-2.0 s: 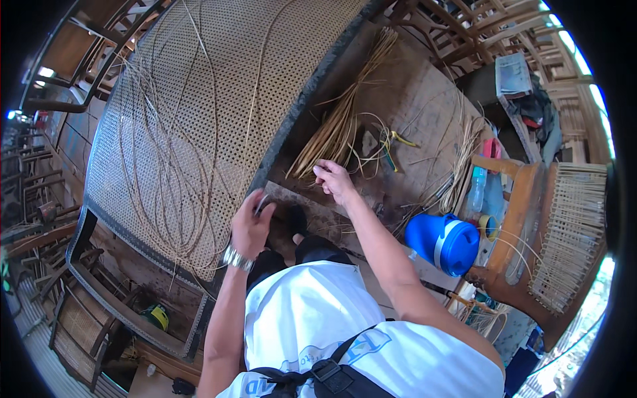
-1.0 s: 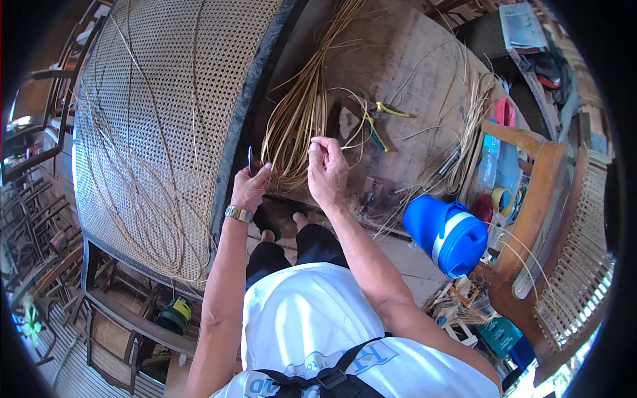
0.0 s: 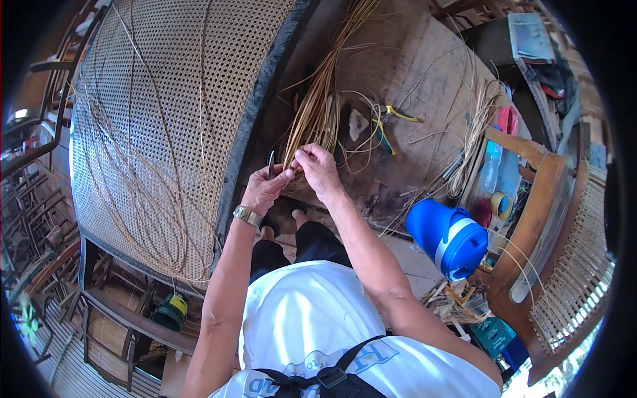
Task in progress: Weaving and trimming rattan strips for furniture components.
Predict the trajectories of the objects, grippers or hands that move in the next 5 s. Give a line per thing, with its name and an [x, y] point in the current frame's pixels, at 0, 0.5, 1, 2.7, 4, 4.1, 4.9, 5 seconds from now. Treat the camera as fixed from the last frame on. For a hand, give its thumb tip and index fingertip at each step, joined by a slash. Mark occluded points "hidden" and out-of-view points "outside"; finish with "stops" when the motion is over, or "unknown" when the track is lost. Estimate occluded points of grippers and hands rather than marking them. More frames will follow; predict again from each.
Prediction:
small knife: [271, 164] [267, 163] [263, 162] [210, 331] hidden hidden [337, 330] [321, 311]
single long rattan strip: hidden [292, 162] [291, 168] [261, 256] [355, 306] [352, 304] [340, 336] [338, 326]
left hand: [291, 171]/[289, 170] [284, 167]/[285, 168] [280, 165]/[280, 166] [214, 334]/[210, 332] outside outside [338, 340]/[330, 337] [321, 323]/[314, 321]
right hand: [296, 152]/[295, 153] [297, 153]/[297, 155] [297, 152]/[295, 153] [289, 189]/[287, 199] [366, 313]/[359, 315] [363, 312]/[357, 315] [349, 336]/[349, 334] [356, 334]/[356, 329]

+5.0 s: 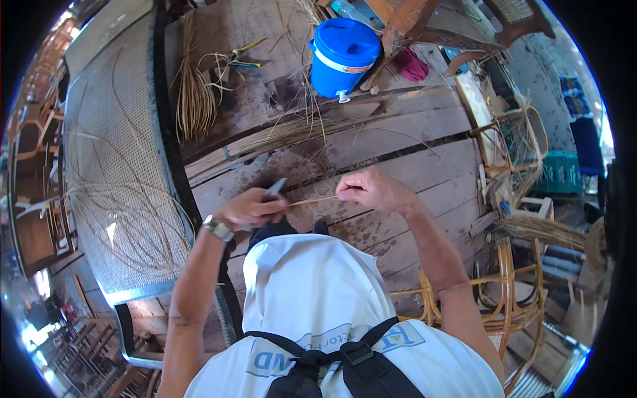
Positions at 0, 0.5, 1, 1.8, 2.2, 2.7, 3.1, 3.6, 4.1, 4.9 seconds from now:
small knife: [274, 190] [260, 113] [252, 59] [265, 90] [257, 60] [257, 74] [256, 81] [256, 94] [267, 108] [270, 106]
single long rattan strip: [313, 200] [236, 101] [275, 84] [273, 84] [277, 115] [273, 98] [272, 101] [272, 96] [275, 104] [288, 144]
left hand: [284, 203]/[286, 214] [87, 32]/[88, 33] [264, 61]/[248, 67] [277, 97]/[278, 100] [267, 69]/[267, 70] [270, 80]/[267, 83] [269, 86]/[263, 89] [256, 91]/[258, 103] [264, 106]/[264, 109] [266, 107]/[265, 109]
right hand: [343, 195]/[344, 195] [423, 237]/[425, 239] [283, 105]/[283, 110] [276, 101]/[276, 108] [282, 131]/[280, 138] [275, 113]/[274, 118] [277, 117]/[280, 115] [279, 122]/[281, 119] [280, 120]/[282, 126] [303, 200]/[306, 208]

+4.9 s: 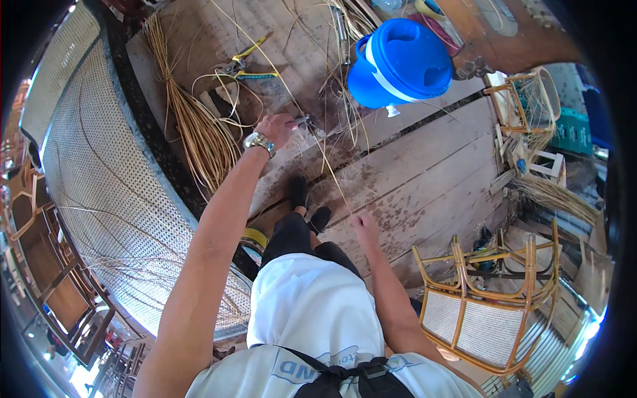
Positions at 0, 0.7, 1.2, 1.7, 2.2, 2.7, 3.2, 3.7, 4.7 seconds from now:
single long rattan strip: [322, 154] [305, 120] [308, 123] [317, 146] [311, 129] [326, 151] [310, 128] [325, 148] [320, 148]
right hand: [352, 216]/[355, 221] [312, 139]/[317, 147] [318, 138]/[324, 150] [348, 203]/[356, 199] [319, 144]/[321, 148] [353, 208]/[355, 207] [316, 140]/[322, 151] [347, 194]/[355, 186] [335, 184]/[338, 188]

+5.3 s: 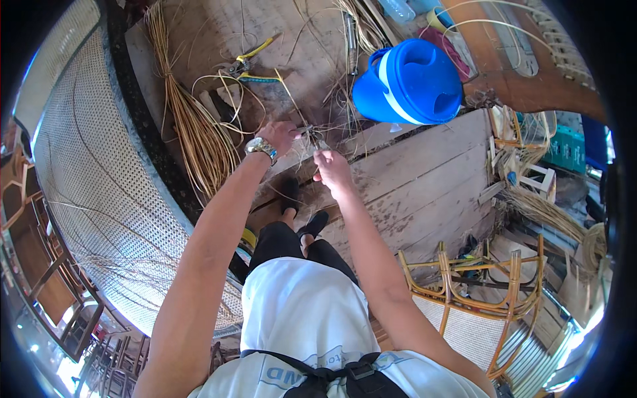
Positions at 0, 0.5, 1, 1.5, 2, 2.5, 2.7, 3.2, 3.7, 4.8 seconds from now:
small knife: [303, 129] [300, 129] [294, 127] [307, 130] [291, 135] [329, 218] [340, 243] [310, 219] [312, 211] hidden
single long rattan strip: [312, 139] [314, 140] [368, 277] [390, 278] [403, 283] [383, 246] [394, 261] [363, 241] [353, 246] [332, 126]
left hand: [297, 132]/[294, 131] [296, 132]/[293, 131] [296, 134]/[287, 129] [301, 133]/[310, 124] [302, 135]/[298, 132] [387, 269]/[394, 252] [338, 257]/[331, 255] [310, 238]/[307, 237] [312, 230]/[307, 231] unknown
right hand: [317, 154]/[318, 156] [324, 163]/[329, 167] [398, 343]/[397, 342] [387, 304]/[388, 305] [393, 296]/[391, 297] [405, 261]/[404, 259] [445, 271]/[445, 273] [438, 273]/[442, 274] [391, 265]/[392, 264] [330, 150]/[329, 155]

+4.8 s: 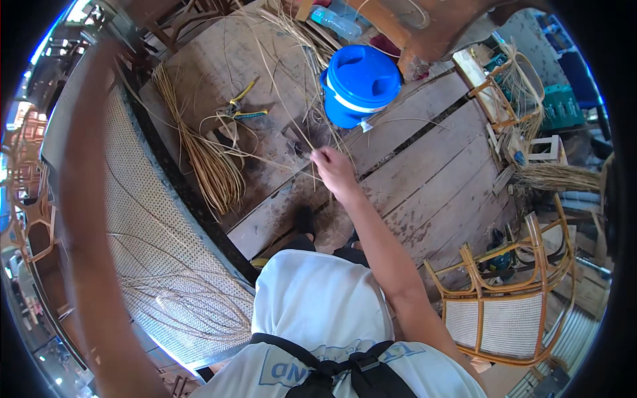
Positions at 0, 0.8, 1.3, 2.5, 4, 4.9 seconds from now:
small knife: hidden hidden hidden [265, 120] [295, 151] [295, 145]
single long rattan strip: [297, 127] [297, 132] [289, 131] [297, 147] [297, 143] [313, 161]
left hand: outside [202, 143]/[206, 149] [260, 110]/[260, 119] [279, 122]/[279, 124] [289, 151]/[287, 152] [294, 147]/[290, 144]
right hand: [312, 156]/[314, 161] [321, 154]/[327, 161] [304, 153]/[307, 160] [311, 165]/[313, 162] [308, 159]/[316, 164] [324, 178]/[328, 183]

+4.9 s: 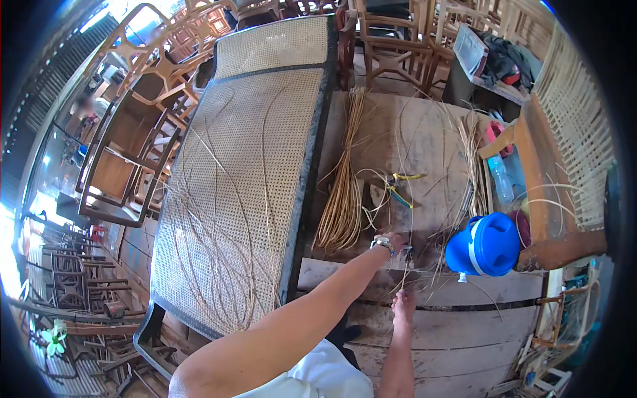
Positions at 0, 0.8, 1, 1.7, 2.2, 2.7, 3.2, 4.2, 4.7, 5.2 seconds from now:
single long rattan strip: [405, 271] [402, 268] [401, 268] [405, 263] [403, 263] [399, 275] [407, 262] [403, 257] [400, 280] [404, 264]
right hand: [401, 289]/[400, 295] [410, 270]/[408, 270] [402, 281]/[400, 289] [404, 278]/[408, 279] [403, 277]/[398, 287] [395, 320]/[404, 319] [406, 275]/[404, 284] [405, 266]/[403, 278] [391, 329]/[398, 331] [396, 286]/[399, 285]

